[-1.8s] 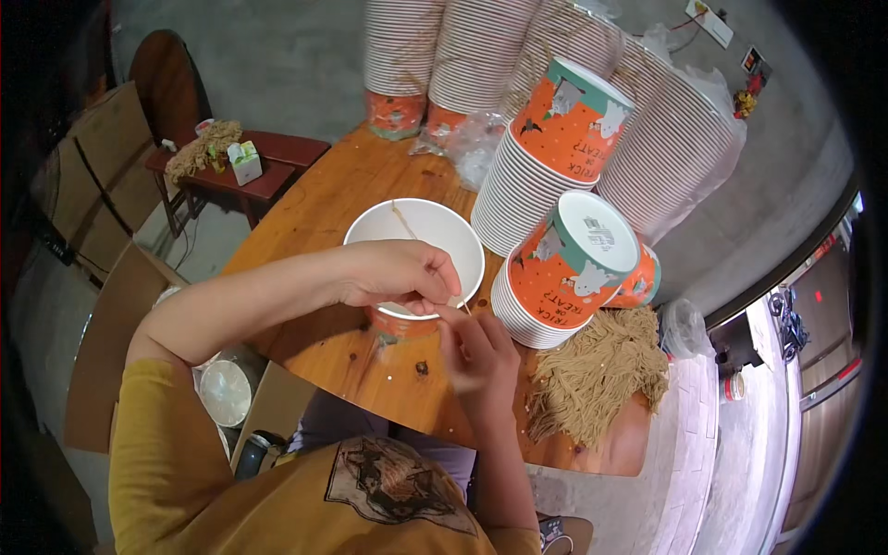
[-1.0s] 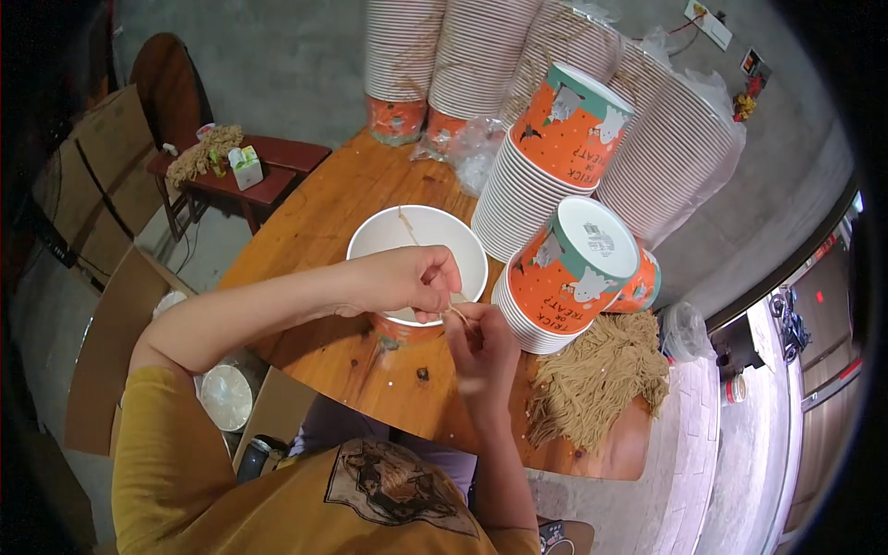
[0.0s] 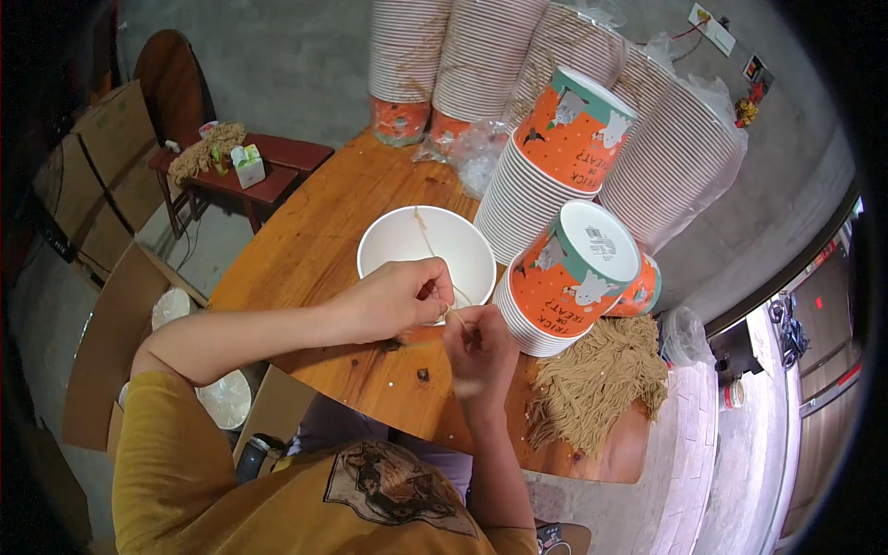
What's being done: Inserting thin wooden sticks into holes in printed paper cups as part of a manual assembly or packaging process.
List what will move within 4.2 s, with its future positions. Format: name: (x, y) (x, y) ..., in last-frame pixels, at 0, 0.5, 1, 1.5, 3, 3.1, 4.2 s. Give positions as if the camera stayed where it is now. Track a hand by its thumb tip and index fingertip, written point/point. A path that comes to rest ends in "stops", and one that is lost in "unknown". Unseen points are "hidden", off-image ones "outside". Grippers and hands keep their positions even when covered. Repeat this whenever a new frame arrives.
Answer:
left hand: (442, 307)/(437, 305) (445, 316)/(457, 282) (447, 315)/(452, 281) (451, 312)/(454, 284) (450, 319)/(462, 296) (451, 318)/(460, 298) (448, 313)/(442, 308)
right hand: (448, 324)/(458, 322) (459, 317)/(463, 320) (460, 321)/(462, 324) (462, 323)/(470, 316) (466, 323)/(471, 322) (466, 324)/(470, 323) (460, 329)/(472, 321)

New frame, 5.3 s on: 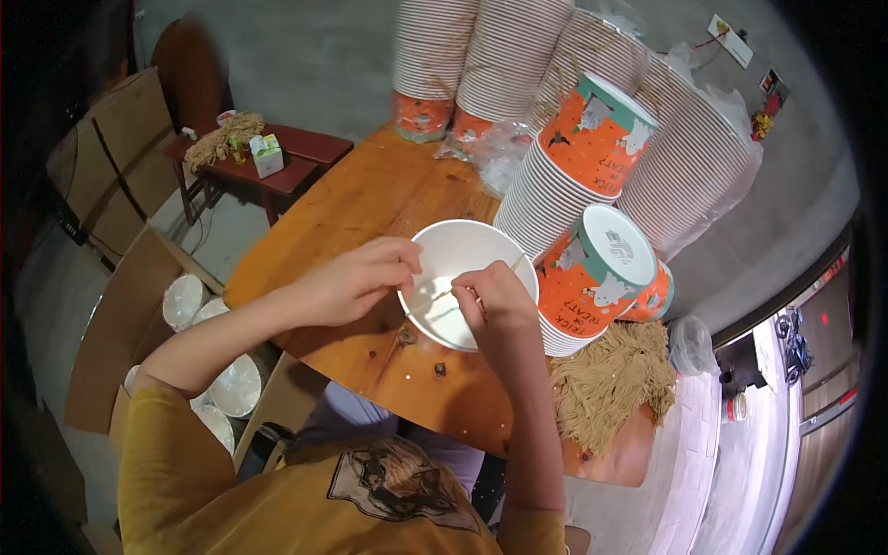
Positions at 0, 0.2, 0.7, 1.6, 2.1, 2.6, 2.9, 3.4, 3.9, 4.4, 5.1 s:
orange printed paper cup: (465, 284) (461, 285) (462, 283) (460, 286) (371, 164) (400, 158) (410, 158) stops
orange printed paper cup: (652, 294) (652, 294) (652, 294) (652, 294) (652, 294) (652, 294) (652, 294) (651, 293) (686, 352) (496, 320) (499, 307)
piece of tan twine: (461, 287) (451, 282) (452, 281) (463, 283) (429, 227) (422, 213) stops
left hand: (390, 295)/(408, 291) (421, 295)/(420, 290) (428, 293)/(424, 289) (396, 301)/(405, 293) (362, 339)/(385, 310) (441, 354)/(409, 226) (455, 499)/(477, 446) (638, 348)/(645, 304) (648, 374)/(685, 355) (456, 377)/(506, 359) (561, 416)/(590, 385)
right hand: (460, 293)/(467, 289) (458, 280)/(466, 281) (457, 283)/(465, 283) (475, 284)/(481, 277) (438, 193)/(435, 206) (428, 193)/(424, 198) (440, 292)/(449, 270) (573, 418)/(567, 409) (624, 445)/(622, 441) (620, 388)/(624, 378) (629, 389)/(631, 380)

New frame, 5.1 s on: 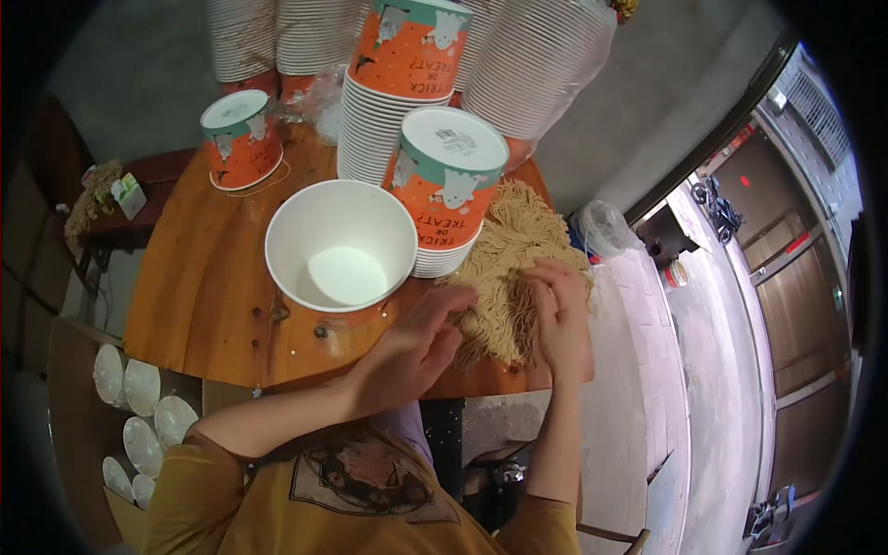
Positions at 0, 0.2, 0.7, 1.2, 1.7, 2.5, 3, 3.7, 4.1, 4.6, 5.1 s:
orange printed paper cup: (340, 250) (340, 250) (340, 250) (340, 250) (340, 250) (340, 250) (340, 250) (327, 250) (281, 251) stops
piece of tan twine: hidden hidden hidden (376, 360) (331, 326) (335, 335) (352, 329) (413, 376) (403, 357) stops
left hand: (453, 340)/(471, 297) (435, 353)/(449, 315) (443, 349)/(453, 313) (345, 374)/(350, 361) (304, 343)/(307, 312) (323, 362)/(327, 330) (310, 360)/(324, 348) (291, 303)/(307, 284) (290, 299)/(308, 273) (304, 298)/(317, 281) (315, 283)/(311, 272)
right hand: (530, 287)/(529, 278) (528, 309)/(521, 294) (490, 327)/(490, 318) (395, 363)/(391, 344) (344, 339)/(340, 336) (340, 338)/(344, 347) (339, 343)/(343, 358) (336, 321)/(345, 319) (320, 301)/(330, 299) (323, 299)/(333, 300) (334, 296)/(342, 295)

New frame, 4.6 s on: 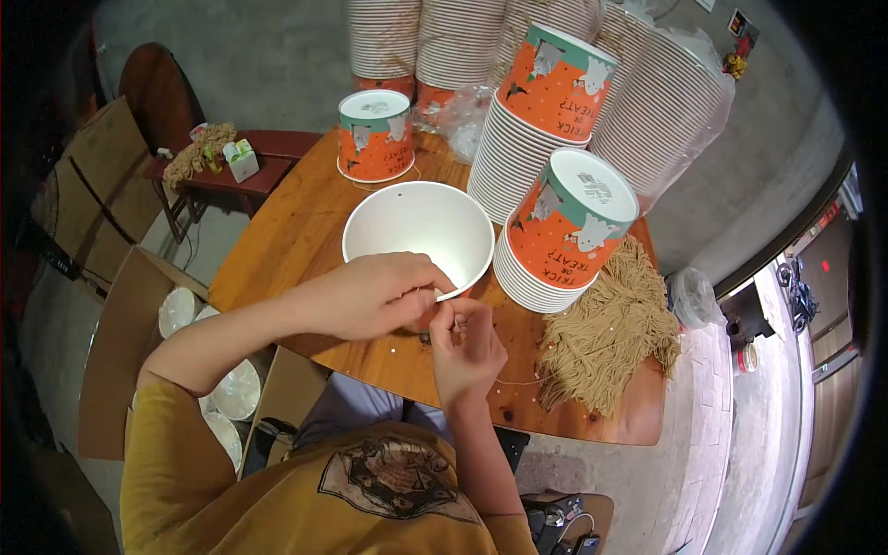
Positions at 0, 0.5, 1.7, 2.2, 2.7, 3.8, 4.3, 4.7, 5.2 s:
piece of tan twine: (508, 383) (507, 381) (471, 281) (477, 292) (467, 300) (460, 292) stops
left hand: (429, 302)/(444, 289) (439, 291)/(437, 279) (465, 296)/(467, 305) (465, 295)/(462, 308) (452, 299)/(468, 292) (442, 301)/(443, 297) (445, 295)/(453, 286) (452, 295)/(448, 287) (451, 286)/(442, 285)
right hand: (442, 307)/(453, 311) (453, 307)/(461, 308) (471, 279)/(470, 290) (486, 290)/(489, 297) (481, 296)/(469, 298) (463, 293)/(470, 295) (461, 297)/(474, 297) (469, 295)/(476, 299) (457, 300)/(473, 301)

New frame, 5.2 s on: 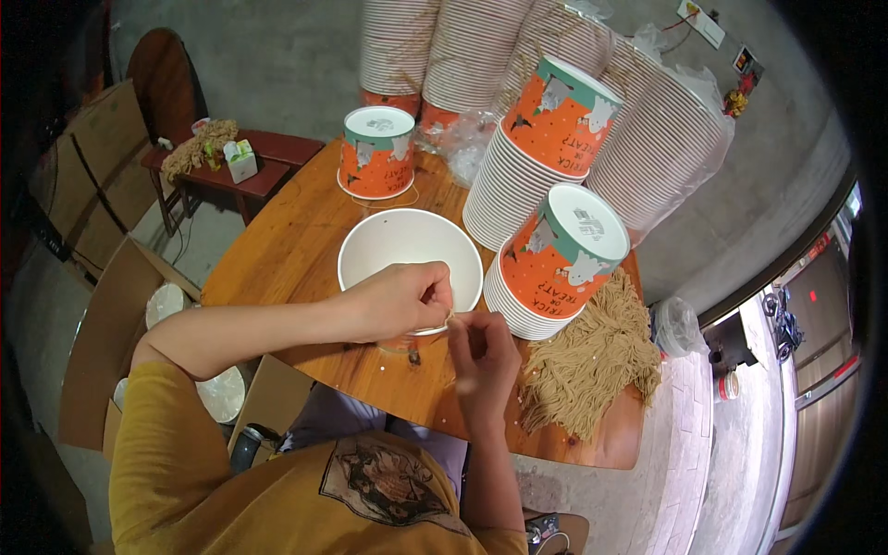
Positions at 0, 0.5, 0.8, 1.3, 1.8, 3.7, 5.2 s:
left hand: (444, 311)/(435, 309) (443, 310)/(436, 307) (447, 309)/(444, 302) (455, 313)/(466, 277) (452, 310)/(463, 283) (437, 321)/(435, 321) (439, 313)/(433, 308)
right hand: (448, 324)/(464, 326) (449, 323)/(464, 324) (457, 321)/(468, 321) (467, 314)/(470, 315) (460, 332)/(469, 314) (451, 334)/(462, 327) (447, 330)/(458, 316)

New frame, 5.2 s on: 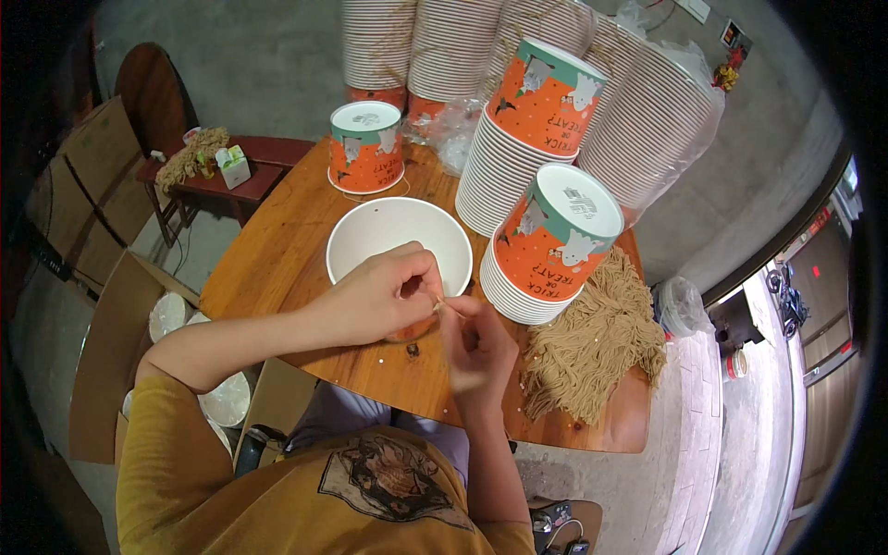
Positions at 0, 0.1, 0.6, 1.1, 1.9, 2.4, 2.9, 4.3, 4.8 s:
orange printed paper cup: (400, 262) (401, 261) (399, 263) (444, 288) (451, 281) (442, 281) (399, 274) (401, 265) (401, 265)
piece of tan twine: (443, 304) (441, 305) (452, 312) (419, 291) (433, 281) (428, 282) (452, 254) (441, 237) (440, 238)
left hand: (432, 302)/(426, 297) (429, 299)/(425, 294) (421, 314)/(418, 297) (370, 306)/(383, 299) (391, 291)/(383, 282) (384, 254)/(389, 247) (415, 210)/(430, 205) (390, 361)/(395, 340) (387, 354)/(386, 334)
right hand: (442, 318)/(452, 304) (443, 320)/(454, 309) (455, 341)/(468, 326) (436, 287)/(443, 285) (470, 263)/(474, 272) (450, 278)/(457, 281) (533, 268)/(513, 253) (405, 367)/(409, 349) (405, 359)/(407, 364)

